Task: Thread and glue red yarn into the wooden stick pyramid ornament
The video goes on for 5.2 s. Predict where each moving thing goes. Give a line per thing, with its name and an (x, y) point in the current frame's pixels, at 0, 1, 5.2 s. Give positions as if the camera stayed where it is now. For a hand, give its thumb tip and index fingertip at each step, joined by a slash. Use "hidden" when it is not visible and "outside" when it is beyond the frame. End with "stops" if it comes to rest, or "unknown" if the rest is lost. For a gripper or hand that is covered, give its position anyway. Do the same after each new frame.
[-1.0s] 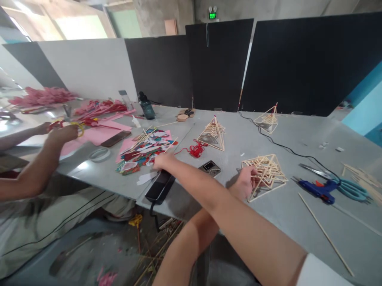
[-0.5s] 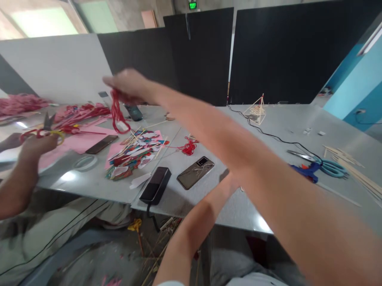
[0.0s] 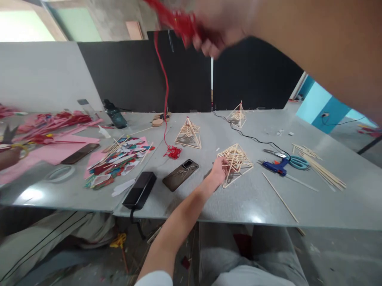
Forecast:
long red yarn strand: (176, 22) (248, 152) (277, 171)
left hand: (228, 155)/(233, 158) (221, 171)/(220, 167) (246, 158)/(233, 159)
right hand: (193, 30)/(189, 51) (249, 134)/(247, 136) (290, 161)/(272, 169)

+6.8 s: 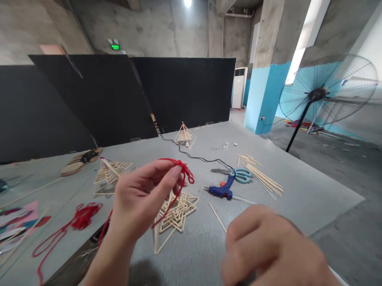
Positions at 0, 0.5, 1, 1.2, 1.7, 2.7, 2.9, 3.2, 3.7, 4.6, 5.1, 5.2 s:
long red yarn strand: (184, 171) (185, 168) (189, 175) (191, 173) (188, 174) (189, 178) (189, 177) (189, 175) (190, 182) (182, 180) (189, 165) (187, 166)
left hand: (178, 167)/(182, 170) (180, 166)/(182, 172) (132, 191)/(138, 198) (190, 180)/(191, 166) (175, 176)/(182, 175) (183, 185)/(192, 179) (180, 184)/(189, 178) (179, 181)/(189, 176) (178, 186)/(187, 187) (184, 178)/(185, 193) (180, 169)/(184, 169) (188, 173)/(192, 170)

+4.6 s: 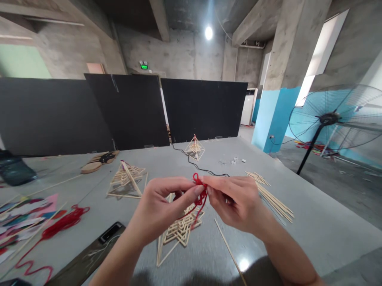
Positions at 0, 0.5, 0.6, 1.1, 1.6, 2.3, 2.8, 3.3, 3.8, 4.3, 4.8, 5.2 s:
long red yarn strand: (200, 189) (206, 176) (204, 177) (205, 170) (199, 172) (199, 171) (198, 179) (192, 177) (197, 184) (204, 181) (200, 172) (202, 173)
left hand: (203, 187)/(201, 202) (199, 179)/(200, 179) (205, 184)/(207, 181) (197, 177)/(200, 187) (201, 178)/(204, 182) (195, 172)/(196, 176) (195, 171)/(195, 176) (186, 162)/(185, 167) (201, 170)/(197, 174) (204, 182)/(202, 189) (196, 173)/(198, 186) (195, 174)/(196, 185)
right hand: (209, 193)/(198, 184) (216, 174)/(208, 173) (211, 177)/(205, 179) (218, 167)/(213, 170) (207, 174)/(203, 172) (211, 166)/(211, 168) (200, 178)/(202, 165) (198, 185)/(203, 182) (193, 181)/(198, 185) (204, 167)/(207, 176) (204, 168)/(204, 173) (209, 168)/(211, 173)

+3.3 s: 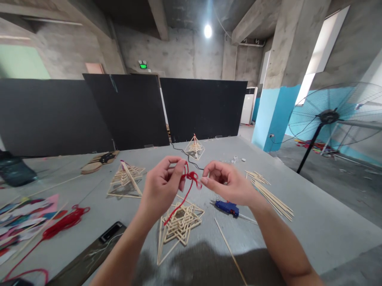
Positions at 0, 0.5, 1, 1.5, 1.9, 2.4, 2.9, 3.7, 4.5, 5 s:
long red yarn strand: (192, 176) (197, 184) (203, 180) (200, 171) (201, 172) (207, 176) (202, 176) (204, 176) (198, 176) (195, 174)
left hand: (185, 162)/(184, 167) (200, 170)/(196, 174) (203, 181)/(201, 188) (196, 173)/(198, 186) (195, 173)/(196, 184) (203, 179)/(204, 180) (202, 185)/(201, 191) (202, 181)/(204, 185) (193, 171)/(194, 185) (193, 170)/(192, 188)
right hand: (198, 184)/(203, 181) (193, 181)/(198, 185) (203, 166)/(206, 175) (203, 167)/(204, 173) (209, 167)/(210, 172) (208, 168)/(213, 173) (211, 159)/(213, 168) (201, 175)/(202, 180) (209, 170)/(204, 168) (202, 176)/(201, 176)

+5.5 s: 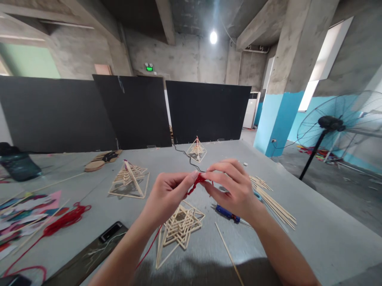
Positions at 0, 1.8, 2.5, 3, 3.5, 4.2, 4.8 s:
long red yarn strand: (199, 180) (205, 182) (201, 183) (201, 184) (203, 185) (204, 184) (202, 188)
left hand: (198, 174)/(190, 196) (198, 182)/(200, 185) (196, 180)/(196, 194) (195, 180)/(196, 191) (193, 179)/(197, 176) (195, 189)/(201, 186) (193, 187)/(195, 192)
right hand: (206, 182)/(202, 179) (207, 179)/(207, 182) (207, 185)/(203, 176) (205, 185)/(205, 184) (208, 186)/(209, 189) (208, 187)/(206, 189) (206, 187)/(206, 184)

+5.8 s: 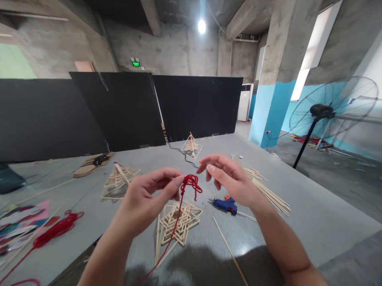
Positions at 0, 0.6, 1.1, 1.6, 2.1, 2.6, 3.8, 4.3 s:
long red yarn strand: (190, 183) (190, 180) (189, 175) (187, 171) (189, 178) (190, 180) (204, 146) (186, 150)
left hand: (183, 180)/(186, 180) (182, 179)/(186, 180) (181, 175)/(183, 178) (177, 174)/(181, 171) (180, 179)/(185, 175) (180, 180)/(185, 175) (155, 154)/(157, 153) (145, 149)/(140, 158)
right hand: (206, 168)/(198, 165) (193, 182)/(191, 181) (206, 165)/(203, 170) (207, 173)/(207, 165) (194, 190)/(195, 191) (192, 196)/(194, 197) (303, 134)/(297, 153) (243, 149)/(259, 161)

